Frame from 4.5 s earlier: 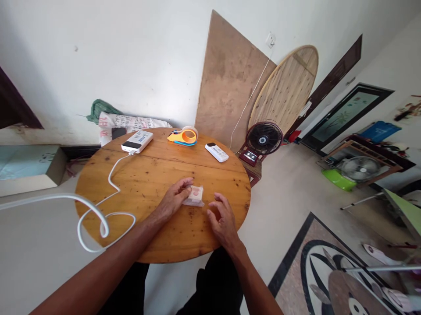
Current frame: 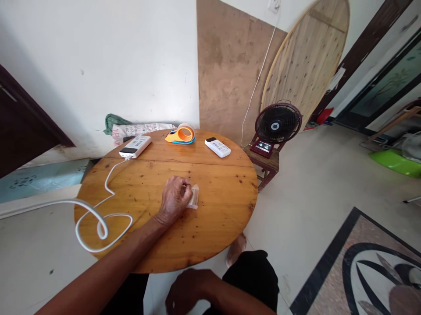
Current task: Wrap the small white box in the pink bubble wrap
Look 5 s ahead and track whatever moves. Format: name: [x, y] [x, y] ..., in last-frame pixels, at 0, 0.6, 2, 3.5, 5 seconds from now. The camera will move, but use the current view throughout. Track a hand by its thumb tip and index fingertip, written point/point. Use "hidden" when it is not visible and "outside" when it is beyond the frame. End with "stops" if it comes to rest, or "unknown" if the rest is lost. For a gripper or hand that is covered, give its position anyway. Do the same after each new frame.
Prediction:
left hand: [187, 186]/[189, 186] [186, 185]/[189, 185] [187, 189]/[191, 191] [184, 194]/[188, 192] [183, 198]/[186, 185]

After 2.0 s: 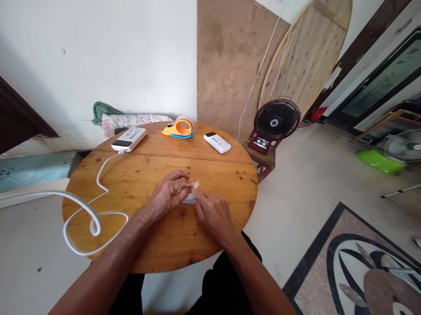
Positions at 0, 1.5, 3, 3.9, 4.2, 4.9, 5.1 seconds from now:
left hand: [188, 186]/[192, 188] [185, 191]/[189, 189] [184, 196]/[188, 182] [184, 194]/[186, 177] [187, 195]/[189, 183] stops
right hand: [198, 201]/[192, 191] [204, 197]/[192, 188] [195, 200]/[193, 180] [194, 200]/[193, 180] [192, 200]/[190, 183] [205, 192]/[201, 188] [199, 191]/[197, 184]

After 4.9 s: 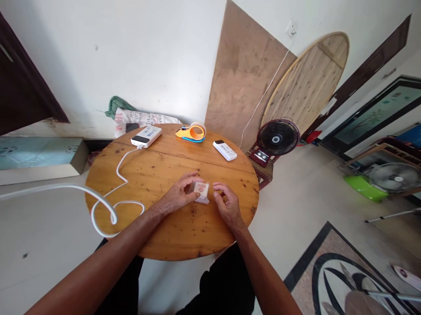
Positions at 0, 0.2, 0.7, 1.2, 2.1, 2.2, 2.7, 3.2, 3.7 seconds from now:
right hand: [217, 193]/[214, 189] [212, 192]/[210, 186] [204, 187]/[202, 187] [205, 186]/[202, 189] [204, 189]/[200, 188] [205, 189]/[200, 188] [204, 189]/[201, 186] [205, 188]/[201, 189] [219, 185]/[213, 184]

